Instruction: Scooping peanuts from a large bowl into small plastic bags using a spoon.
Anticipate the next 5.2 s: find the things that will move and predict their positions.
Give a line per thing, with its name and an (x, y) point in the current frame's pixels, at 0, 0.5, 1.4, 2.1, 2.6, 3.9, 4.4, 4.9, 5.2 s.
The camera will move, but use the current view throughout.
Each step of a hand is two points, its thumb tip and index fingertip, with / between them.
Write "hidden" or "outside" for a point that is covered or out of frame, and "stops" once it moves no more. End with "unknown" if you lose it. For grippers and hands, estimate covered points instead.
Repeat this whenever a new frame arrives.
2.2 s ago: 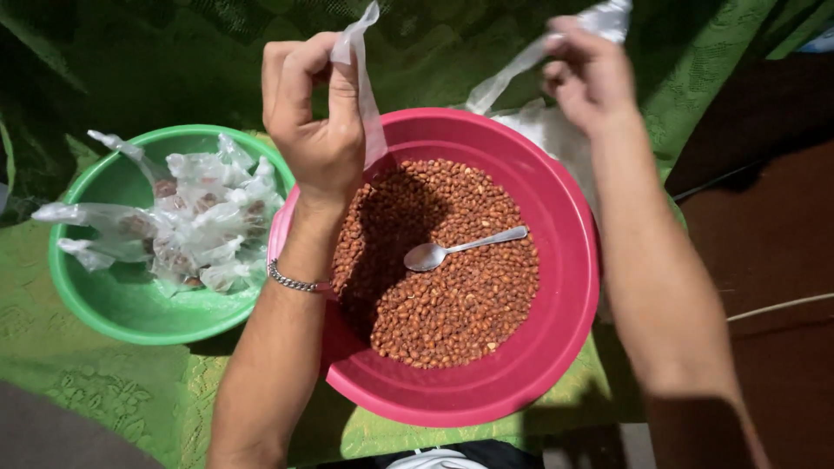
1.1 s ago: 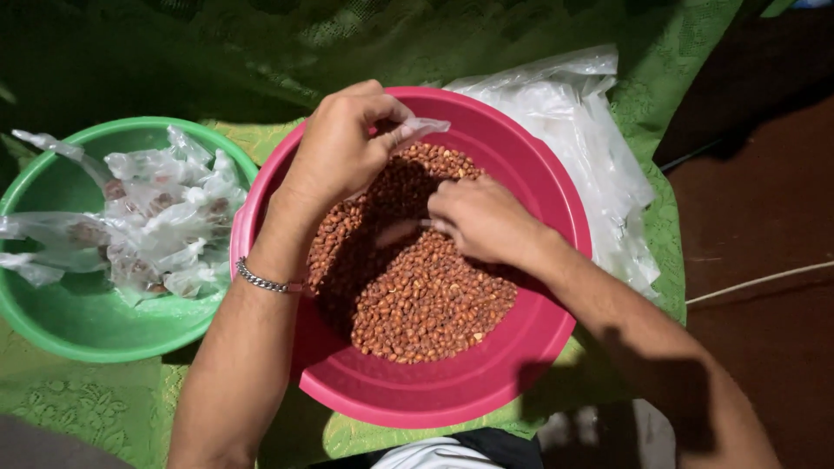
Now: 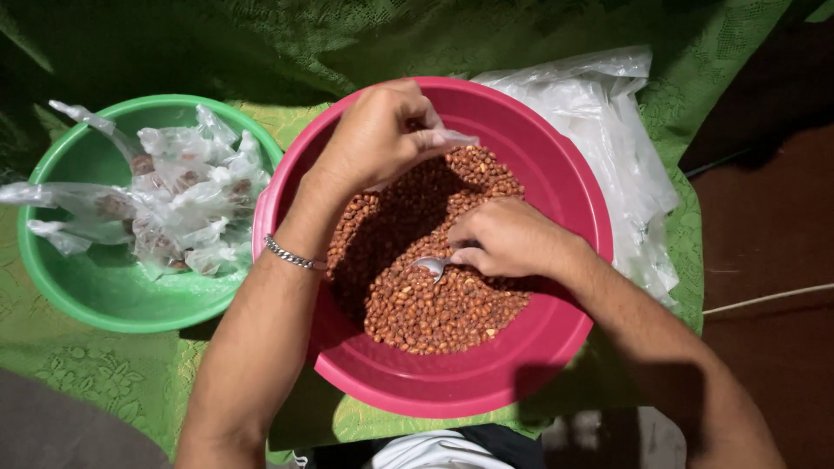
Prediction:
metal spoon: (443, 263) (481, 225) (531, 211) (530, 188) (529, 170) (529, 166) (449, 194) (439, 245) (436, 268)
small clear plastic bag: (424, 147) (449, 160) (452, 206) (458, 200) (459, 197) (432, 144) (418, 105) (416, 105) (432, 128)
left hand: (460, 144)/(435, 140) (453, 168)/(445, 154) (468, 190)/(457, 201) (479, 184)/(472, 187) (456, 180)/(470, 180) (457, 109)/(451, 109) (411, 66)/(399, 58) (410, 58)/(398, 52) (443, 87)/(436, 84)
right hand: (452, 261)/(472, 258) (512, 233)/(508, 230) (553, 214)/(565, 228) (566, 185)/(566, 176) (564, 164)/(586, 169) (543, 167)/(551, 175) (461, 194)/(471, 208) (447, 242)/(458, 243) (443, 264)/(457, 260)

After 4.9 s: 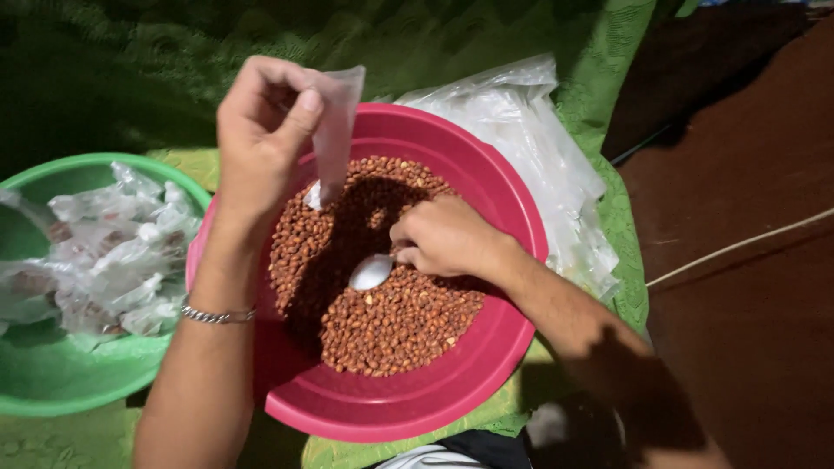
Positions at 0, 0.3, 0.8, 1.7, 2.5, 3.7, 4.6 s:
metal spoon: (386, 264) (386, 288) (410, 254) (497, 163) (488, 145) (389, 247) (389, 247)
small clear plastic bag: (334, 137) (354, 156) (376, 177) (398, 198) (365, 160) (394, 138) (385, 128)
left hand: (319, 94)/(306, 89) (357, 116)/(350, 114) (384, 145)/(379, 137) (416, 169)/(418, 171) (365, 118)/(365, 117) (387, 125)/(406, 130) (371, 150)/(356, 174)
right hand: (396, 260)/(407, 259) (395, 282)/(409, 276) (429, 251)/(436, 248) (532, 162)/(554, 152) (524, 146)/(540, 148) (385, 127)/(385, 143) (419, 117)/(403, 59)

